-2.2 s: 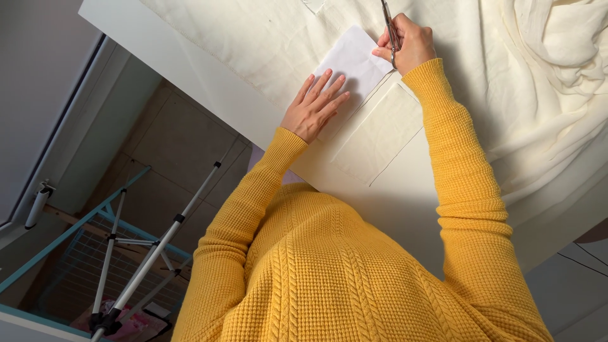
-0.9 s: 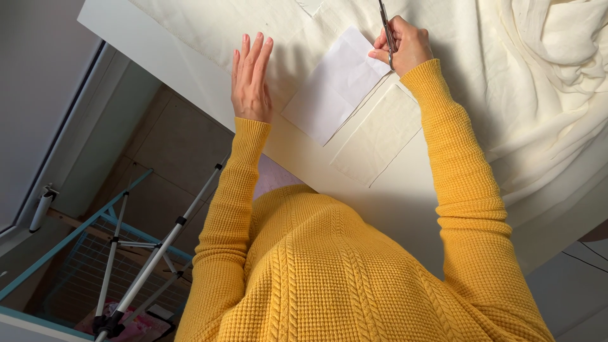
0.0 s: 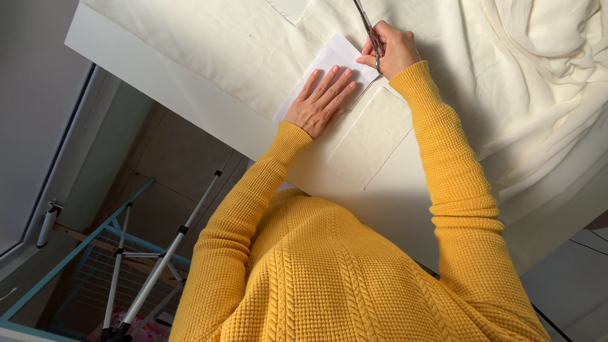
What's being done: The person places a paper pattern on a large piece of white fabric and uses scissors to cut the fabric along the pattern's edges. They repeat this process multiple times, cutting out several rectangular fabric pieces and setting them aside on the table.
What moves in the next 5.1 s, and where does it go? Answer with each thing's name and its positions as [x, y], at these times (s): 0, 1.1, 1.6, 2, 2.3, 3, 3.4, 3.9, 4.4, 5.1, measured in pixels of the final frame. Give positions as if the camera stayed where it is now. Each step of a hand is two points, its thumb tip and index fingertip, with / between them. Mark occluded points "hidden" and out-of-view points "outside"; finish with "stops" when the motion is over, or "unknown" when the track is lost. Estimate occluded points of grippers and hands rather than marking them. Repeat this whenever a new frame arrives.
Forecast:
metal scissors: [369, 30] [410, 91] [409, 90] [399, 82] [399, 80] [386, 64] [383, 62] [399, 67] [362, 178] [343, 157]
left hand: [344, 110]/[354, 80] [347, 108]/[362, 81] [348, 109]/[362, 82] [349, 110]/[363, 82] [348, 111]/[363, 82] [350, 111]/[365, 81] [350, 111]/[363, 80] [350, 103]/[365, 73] [341, 108]/[362, 85] [336, 131]/[361, 111]
right hand: [358, 58]/[374, 50] [407, 121]/[412, 117] [411, 116]/[419, 114] [400, 111]/[409, 108] [399, 107]/[404, 103] [386, 94]/[394, 89] [384, 91]/[395, 89] [392, 101]/[406, 101] [349, 197]/[351, 202] [330, 162]/[324, 168]

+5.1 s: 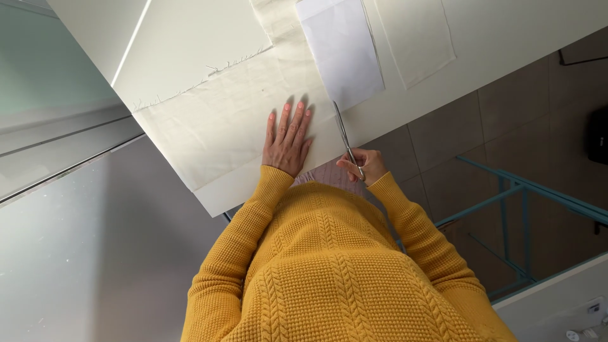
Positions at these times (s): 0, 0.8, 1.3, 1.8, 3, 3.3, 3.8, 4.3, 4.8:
metal scissors: [347, 143] [340, 128] [335, 118] [330, 106] [321, 79] [317, 68] [314, 58] [314, 52] [383, 57]
left hand: [313, 141]/[307, 111] [313, 140]/[306, 110] [314, 141]/[307, 110] [312, 140]/[305, 110] [310, 141]/[304, 110] [310, 141]/[304, 110] [309, 140]/[304, 110] [309, 139]/[305, 110] [305, 102]/[297, 71]
right hand: [337, 161]/[343, 164] [333, 151]/[341, 154] [329, 141]/[338, 145] [325, 129]/[332, 133] [317, 106]/[329, 113] [313, 92]/[321, 101] [309, 81]/[319, 90] [310, 80]/[324, 89] [366, 87]/[378, 92]

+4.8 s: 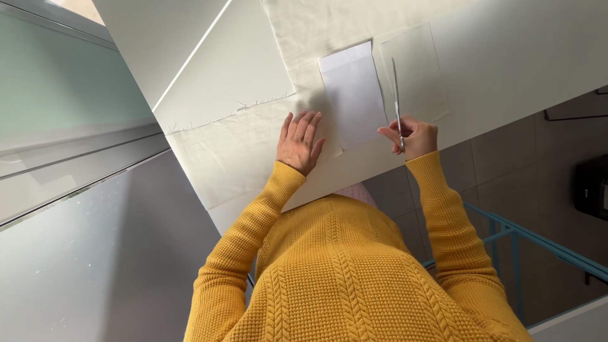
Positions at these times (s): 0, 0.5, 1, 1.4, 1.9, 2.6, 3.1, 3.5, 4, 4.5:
metal scissors: [397, 106] [477, 74] [482, 75] [488, 71] [488, 71] [488, 71] [488, 71] [488, 71] [501, 79] [262, 54]
white paper pattern: [353, 95] [341, 103] [344, 115] [308, 116] [286, 113] [286, 113] [286, 113] [275, 122] [256, 170] [276, 184]
large white fabric: [328, 24] [328, 24] [328, 24] [328, 24] [328, 24] [328, 24] [328, 24] [328, 24] [328, 24] [308, 14]
rectangular white fabric piece: hidden hidden hidden [338, 104] [337, 114] [372, 93] [395, 79] [414, 75] stops
left hand: [323, 140]/[317, 114] [342, 104]/[341, 69] [338, 89]/[334, 69] [289, 82]/[289, 74] [330, 87]/[328, 74] [363, 52]/[372, 35] [262, 70]/[255, 42] [281, 95]/[272, 68] [215, 154]/[215, 149] [263, 168]/[260, 168]
right hand: [380, 129]/[391, 134] [465, 107]/[479, 88] [463, 112]/[482, 90] [371, 143]/[390, 129] [361, 145]/[370, 140] [400, 119]/[419, 108] [374, 89]/[387, 58] [482, 70]/[503, 60] [496, 76]/[511, 75] [270, 51]/[266, 35]

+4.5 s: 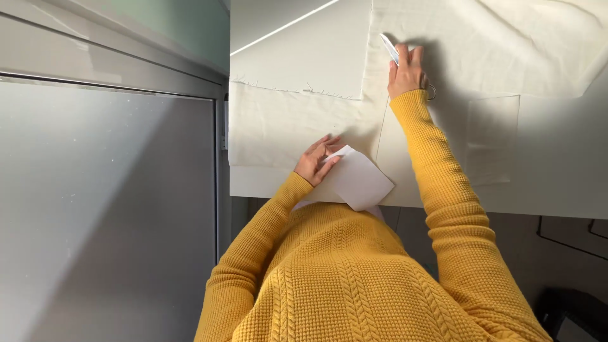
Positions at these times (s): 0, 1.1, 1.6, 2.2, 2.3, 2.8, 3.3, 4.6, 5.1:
metal scissors: [403, 61] [365, 194] [388, 157] [424, 55] [424, 41] [420, 94] [364, 146] [353, 177] [318, 169]
white paper pattern: [353, 177] [283, 136] [283, 137] [288, 149] [286, 150] [279, 152] [275, 148] [270, 145] [271, 144]
large white fabric: [456, 48] [466, 62] [466, 62] [472, 64] [473, 62] [428, 76] stops
left hand: [338, 159]/[333, 158] [244, 131]/[243, 140] [245, 128]/[242, 139] [253, 135]/[246, 145] [250, 138]/[242, 149] [242, 142]/[238, 151] [248, 138]/[235, 150] [236, 137]/[229, 143] [236, 136]/[228, 140]
right hand: [391, 63]/[398, 49] [370, 190]/[362, 189] [384, 163]/[380, 170] [421, 57]/[413, 56] [421, 39]/[413, 39] [416, 99]/[408, 109] [365, 148]/[359, 161] [358, 178]/[354, 188] [313, 193]/[315, 174]

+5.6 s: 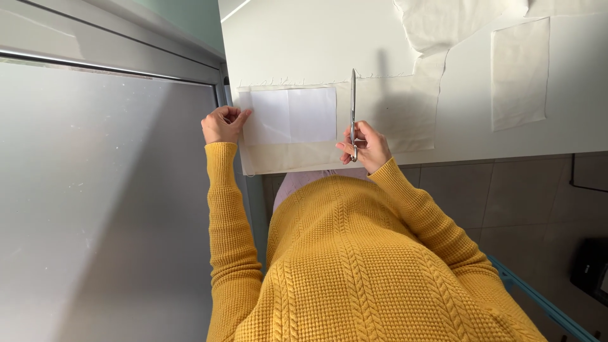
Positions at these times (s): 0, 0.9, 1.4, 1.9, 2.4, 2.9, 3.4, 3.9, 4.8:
metal scissors: [352, 116] [439, 100] [450, 80] [447, 76] [453, 73] [450, 70] [451, 70] [450, 69] [480, 90]
white paper pattern: [288, 115] [382, 111] [384, 102] [386, 101] [389, 99] [389, 97] [390, 97] [389, 97] [322, 103]
left hand: [248, 112]/[240, 117] [384, 100]/[375, 111] [338, 125]/[349, 106] [343, 126]/[349, 104] stops
right hand: [338, 145]/[347, 137] [402, 126]/[419, 116] [423, 101]/[443, 96] [424, 100]/[443, 89] [428, 96]/[445, 87] [427, 94]/[445, 85] [428, 95]/[445, 86] [429, 94]/[445, 86] [469, 111]/[486, 100]

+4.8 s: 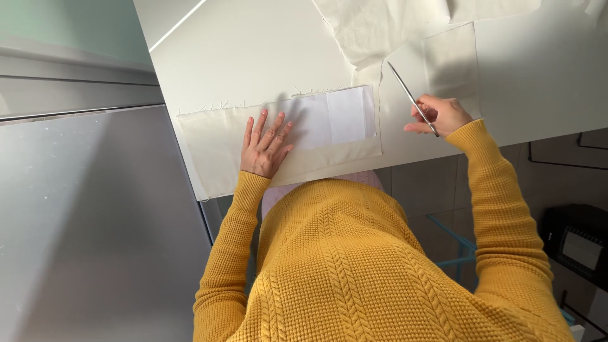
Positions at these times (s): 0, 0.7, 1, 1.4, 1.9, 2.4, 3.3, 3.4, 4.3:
metal scissors: [414, 102] [393, 131] [372, 134] [371, 129] [358, 134] [348, 135] [328, 134] [326, 133] [306, 135]
left hand: [291, 147]/[291, 123] [342, 170]/[332, 158] [354, 170]/[334, 156] [353, 168]/[333, 153] [352, 169]/[333, 154] [352, 169]/[333, 154] [354, 171]/[335, 155] stops
right hand: [407, 123]/[421, 111] [409, 151]/[411, 135] [388, 153]/[392, 138] [387, 148]/[397, 135] [373, 155]/[383, 141] [364, 156]/[374, 142] [343, 153]/[353, 142] [342, 152]/[350, 141] [321, 154]/[331, 142]

